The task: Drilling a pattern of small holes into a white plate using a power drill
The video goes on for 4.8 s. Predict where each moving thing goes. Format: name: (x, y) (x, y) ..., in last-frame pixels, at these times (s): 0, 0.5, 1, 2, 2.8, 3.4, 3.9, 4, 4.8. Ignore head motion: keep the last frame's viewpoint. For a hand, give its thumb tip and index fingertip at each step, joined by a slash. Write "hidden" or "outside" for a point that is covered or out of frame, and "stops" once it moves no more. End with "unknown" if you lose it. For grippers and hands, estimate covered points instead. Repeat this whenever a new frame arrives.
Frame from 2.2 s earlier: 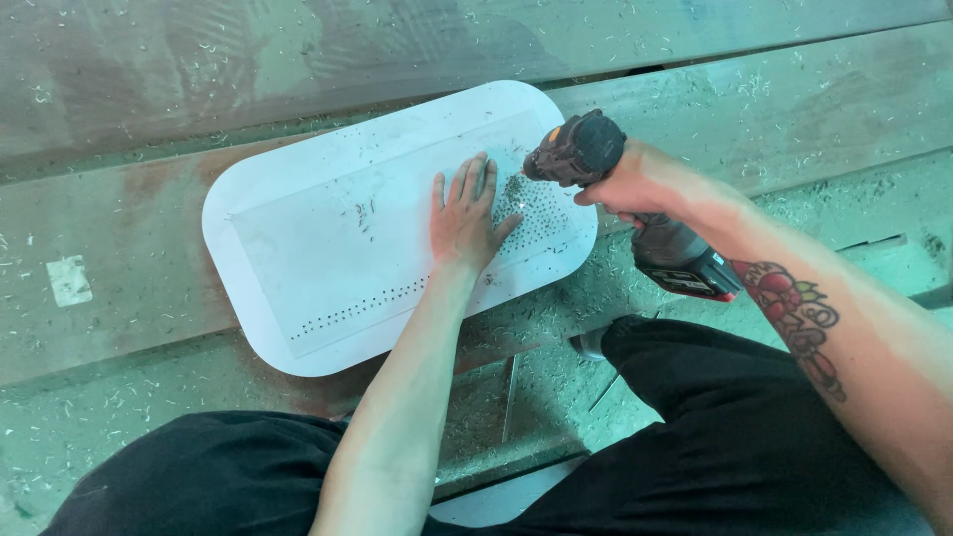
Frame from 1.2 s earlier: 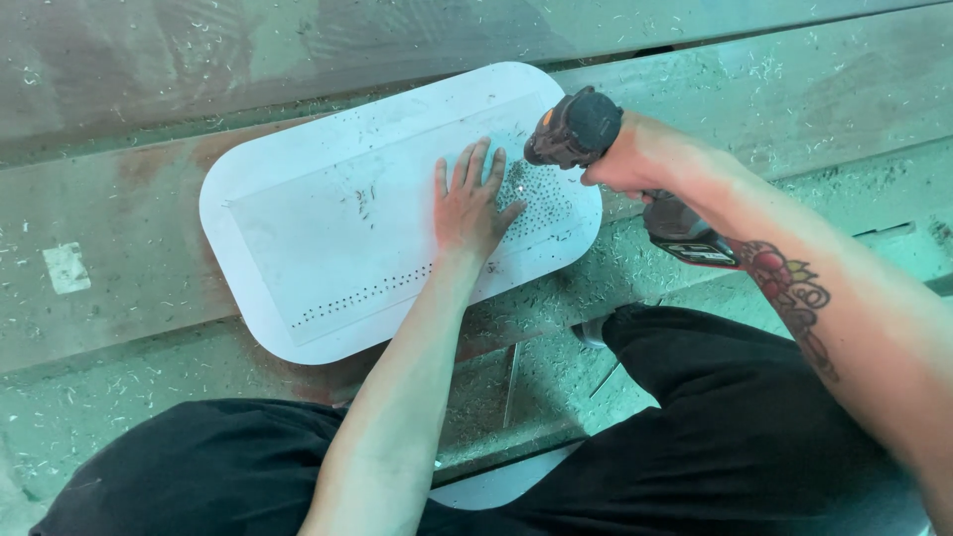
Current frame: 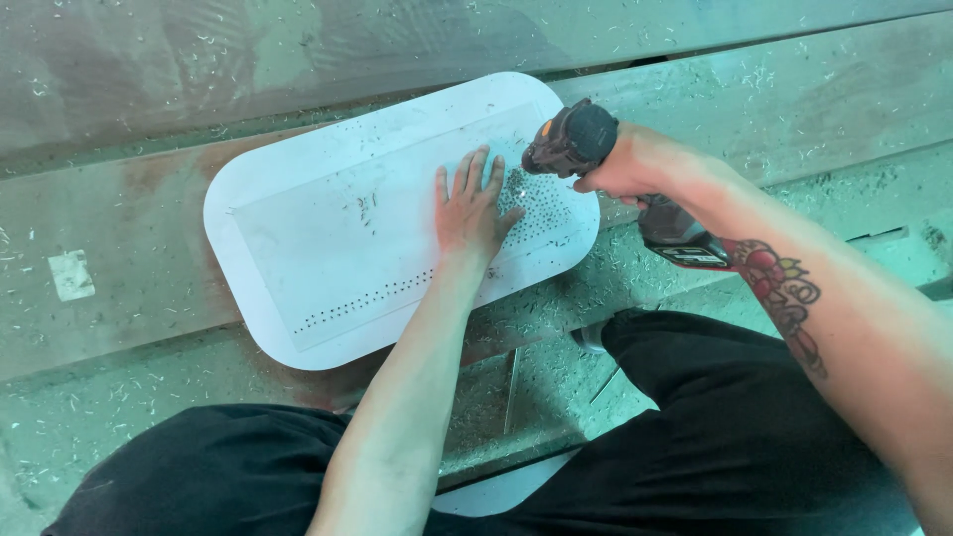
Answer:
dark grey cordless drill: (619, 177) (650, 174) (638, 176) (701, 119) (701, 141) (683, 134) stops
clear perforated plastic sheet: (404, 225) (404, 225) (404, 225) (402, 206) (408, 211) (337, 165) (355, 204) (354, 206) (325, 18)
left hand: (524, 211)/(500, 160) (523, 210)/(507, 162) (511, 213)/(540, 188) (395, 187)/(352, 153) (341, 171)/(338, 139) (250, 112)/(252, 98) (286, 162)/(292, 154) (283, 159)/(285, 152) outside
right hand: (569, 182)/(602, 199) (598, 168)/(601, 167) (596, 175)/(607, 181) (655, 79)/(651, 116) (641, 144)/(662, 142) (656, 212)/(660, 185) (629, 226)/(626, 198) (626, 222)/(621, 193) (670, 72)/(713, 6)

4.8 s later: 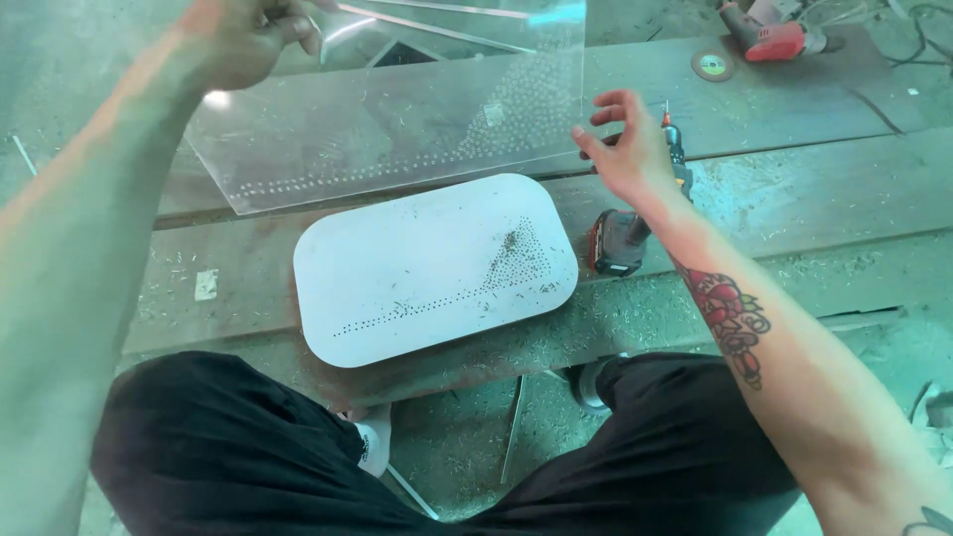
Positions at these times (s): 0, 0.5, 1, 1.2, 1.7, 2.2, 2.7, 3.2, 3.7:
clear perforated plastic sheet: (387, 101) (370, 69) (380, 87) (376, 106) (378, 136) (404, 186) (441, 240) stops
left hand: (293, 23)/(312, 45) outside/(283, 11) (283, 14)/(304, 15) (279, 54)/(325, 36) (303, 92)/(329, 76) (354, 135)/(359, 141) (412, 187)/(416, 187) (418, 195)/(423, 198) (422, 194)/(425, 196)
right hand: (577, 137)/(596, 104) (569, 143)/(567, 133) (569, 161)/(564, 153) (569, 170)/(563, 164) (558, 180)/(549, 168) (559, 193)/(554, 193) (553, 232)/(566, 230) stops

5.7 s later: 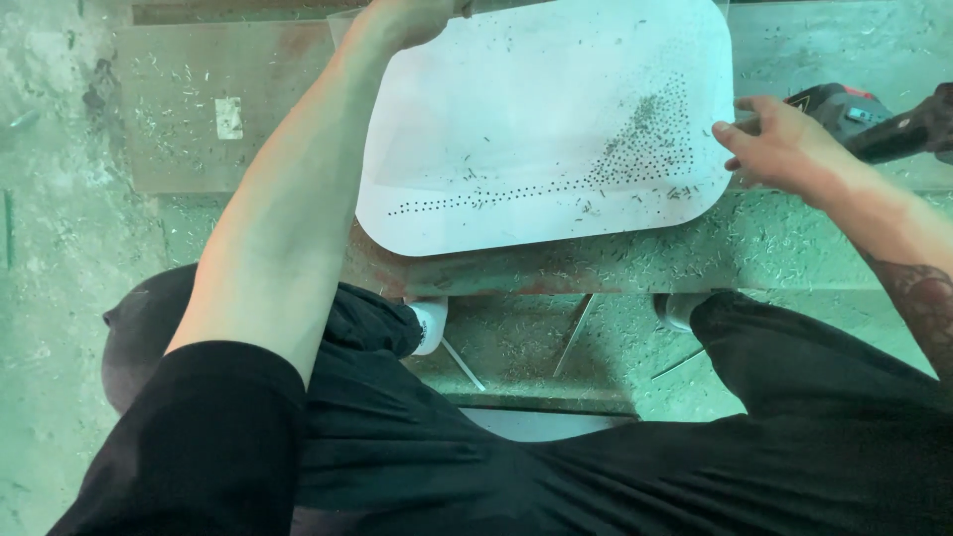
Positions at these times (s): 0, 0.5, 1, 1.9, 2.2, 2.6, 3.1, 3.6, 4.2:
dark grey cordless drill: (901, 131) (901, 131) (901, 131) (901, 131) (901, 131) (901, 131) (901, 131) (901, 131) (930, 90)
clear perforated plastic sheet: (543, 107) (564, 70) (523, 101) (519, 113) (513, 112) (513, 111) (513, 107) (512, 116) (512, 116)
right hand: (723, 130)/(743, 104) (734, 118)/(744, 89) (710, 141)/(704, 162) (700, 177)/(709, 148) (740, 170)/(709, 150) (730, 172)/(706, 143) (722, 168)/(706, 137) (716, 163)/(710, 145) (863, 139)/(937, 39)

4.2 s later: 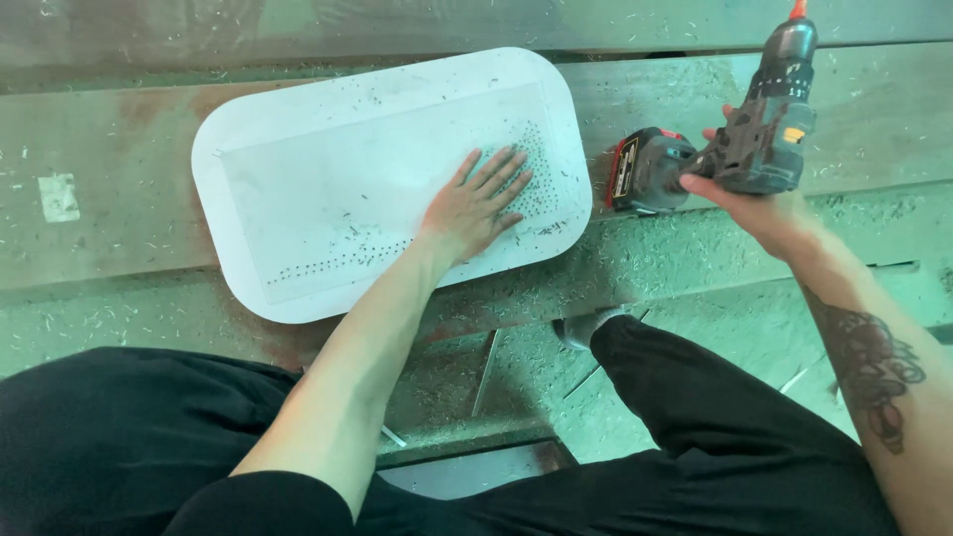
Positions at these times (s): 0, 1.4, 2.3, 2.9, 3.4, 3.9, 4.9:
dark grey cordless drill: (730, 149) (696, 165) (574, 230) (564, 235) (565, 241) (562, 240) (554, 223)
left hand: (524, 213)/(530, 167) (454, 204)/(471, 190) (475, 233)/(478, 198) (477, 238)/(479, 200) stops
right hand: (693, 188)/(726, 109) (668, 166)/(648, 132) (540, 233)/(547, 227) (532, 240)/(537, 228) (538, 248)/(539, 233) (543, 249)/(539, 231) (547, 242)/(540, 222)

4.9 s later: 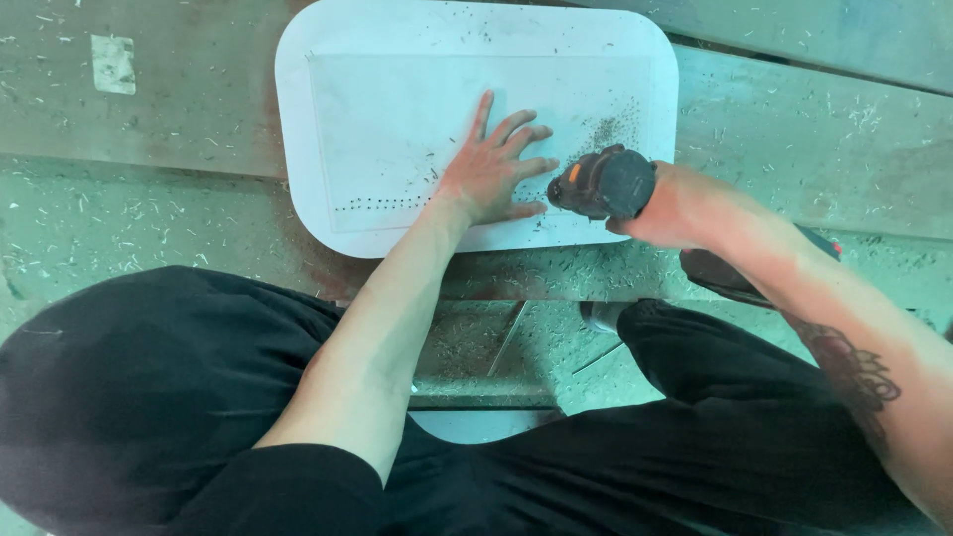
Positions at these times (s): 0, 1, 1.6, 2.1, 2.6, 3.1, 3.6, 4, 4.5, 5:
dark grey cordless drill: (658, 214) (670, 214) (663, 237) (665, 235) (667, 255) (838, 229) (718, 220) (701, 214) (715, 203) (666, 225)
left hand: (543, 209)/(554, 163) (550, 204)/(561, 156) (550, 202)/(562, 155) (552, 203)/(564, 158) (547, 203)/(560, 163) (573, 305)/(579, 281) (519, 172)/(494, 117) (530, 162)/(529, 117) (503, 121)/(494, 65) (534, 193)/(549, 154)
right hand: (623, 229)/(616, 205) (687, 222)/(690, 211) (670, 283)/(680, 278) (626, 245)/(645, 246) (662, 225)/(689, 239) (794, 153)/(801, 210) (646, 197)/(681, 240) (641, 196)/(672, 231) (660, 189)/(664, 200) (619, 225)/(617, 198)

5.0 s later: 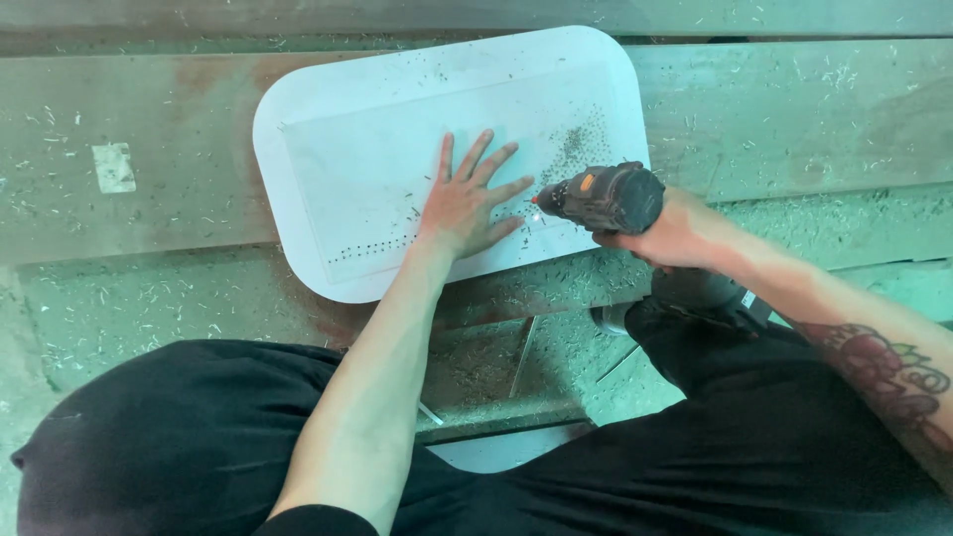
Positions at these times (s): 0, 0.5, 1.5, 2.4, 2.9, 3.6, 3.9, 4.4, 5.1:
dark grey cordless drill: (649, 232) (642, 236) (625, 229) (626, 227) (628, 225) (628, 232) (631, 232) (707, 192) (656, 220)
left hand: (523, 219)/(531, 181) (520, 224)/(530, 183) (520, 225)/(529, 184) (519, 227)/(530, 184) (520, 226)/(531, 184) (521, 226)/(532, 185) (523, 224)/(532, 185) (531, 228)/(528, 201) (526, 215)/(523, 177)
right hand: (605, 239)/(599, 213) (601, 245)/(600, 222) (577, 232)/(584, 215) (573, 232)/(587, 220) (570, 232)/(587, 222) (565, 232)/(587, 226) (571, 237)/(594, 232) (641, 180)/(658, 190) (600, 225)/(628, 233)

